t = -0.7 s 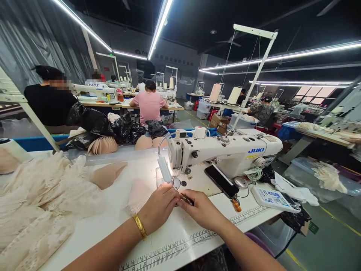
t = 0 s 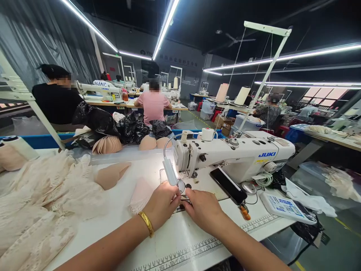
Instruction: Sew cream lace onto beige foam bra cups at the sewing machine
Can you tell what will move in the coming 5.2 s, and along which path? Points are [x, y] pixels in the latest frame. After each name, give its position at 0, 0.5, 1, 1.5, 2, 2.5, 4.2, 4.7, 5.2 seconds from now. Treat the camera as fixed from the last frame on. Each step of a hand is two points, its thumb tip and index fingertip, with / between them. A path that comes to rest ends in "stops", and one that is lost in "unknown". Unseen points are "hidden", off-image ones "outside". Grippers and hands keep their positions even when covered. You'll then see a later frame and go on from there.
beige foam bra cup with cream lace: [141, 195] [141, 195] [141, 195] [141, 195] [141, 195] [141, 195] hidden hidden [181, 260]
black metal thread snips: [186, 198] [194, 182] hidden hidden hidden hidden [209, 173] [206, 183] [206, 183]
left hand: [175, 195]/[177, 201] [168, 184]/[167, 188] stops
right hand: [185, 201]/[187, 202] [190, 184]/[190, 184] [179, 183]/[182, 184] [178, 183]/[181, 183] [177, 183]/[181, 182] [177, 182]/[181, 183] [204, 187]/[199, 177] unknown

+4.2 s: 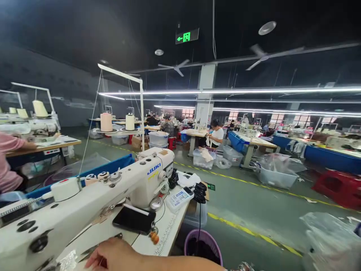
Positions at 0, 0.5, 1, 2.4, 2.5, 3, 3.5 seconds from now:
black metal thread snips: [99, 247] [95, 270] stops

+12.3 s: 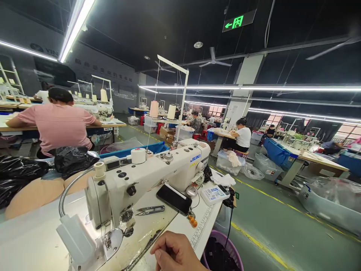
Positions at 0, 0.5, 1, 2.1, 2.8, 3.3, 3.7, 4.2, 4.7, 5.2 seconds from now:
right hand: [149, 253]/[151, 254] [149, 258]/[150, 262] outside outside/[99, 267] [124, 262]/outside [126, 258]/outside [126, 259]/outside [126, 260]/outside [126, 262]/outside [124, 263]/outside

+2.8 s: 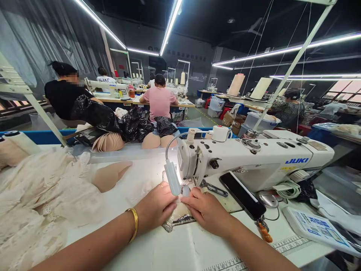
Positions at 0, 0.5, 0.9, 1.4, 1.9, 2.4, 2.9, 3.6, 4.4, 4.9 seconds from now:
beige foam bra cup with cream lace: [176, 206] [178, 205] [177, 206] [177, 206] [176, 206] [172, 204] [171, 212] [163, 217] [165, 239] [165, 234]
black metal thread snips: [216, 190] [216, 190] [216, 190] [216, 190] [216, 190] [216, 190] [216, 190] [205, 208] outside [216, 228]
left hand: [174, 200]/[178, 205] [177, 197]/[179, 203] [177, 195]/[178, 202] [178, 196]/[178, 203] [178, 197]/[178, 204] [174, 192]/[174, 198] [154, 222]/[164, 222] [138, 248]/[146, 240] outside/[155, 270] outside/[155, 265]
right hand: [191, 204]/[181, 204] [192, 203]/[183, 204] [192, 204]/[181, 201] [192, 204]/[180, 202] [192, 205]/[181, 204] [190, 205]/[182, 205] [173, 227]/[173, 229] [208, 208]/[203, 211] outside [210, 235]/[210, 218]

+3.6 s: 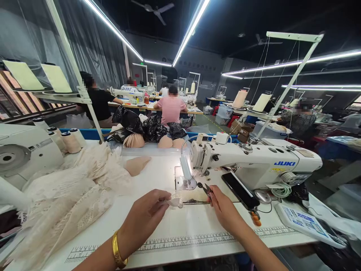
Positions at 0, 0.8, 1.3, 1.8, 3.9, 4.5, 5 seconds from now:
beige foam bra cup with cream lace: [174, 201] [176, 218] [175, 215] [171, 221] [189, 202] [190, 201] [191, 200]
black metal thread snips: [208, 191] [190, 223] [215, 201] [212, 188] hidden hidden hidden
left hand: [165, 202]/[170, 199] [172, 221]/[176, 213] [167, 215]/[176, 210] [178, 246]/[196, 255] [182, 207]/[180, 208] [185, 203]/[181, 206] [184, 202]/[180, 205]
right hand: [210, 192]/[206, 195] [183, 225]/[194, 233] [211, 207]/[211, 198] [190, 217]/[190, 198] [201, 191]/[192, 194] [199, 189]/[190, 190] [200, 190]/[190, 189]

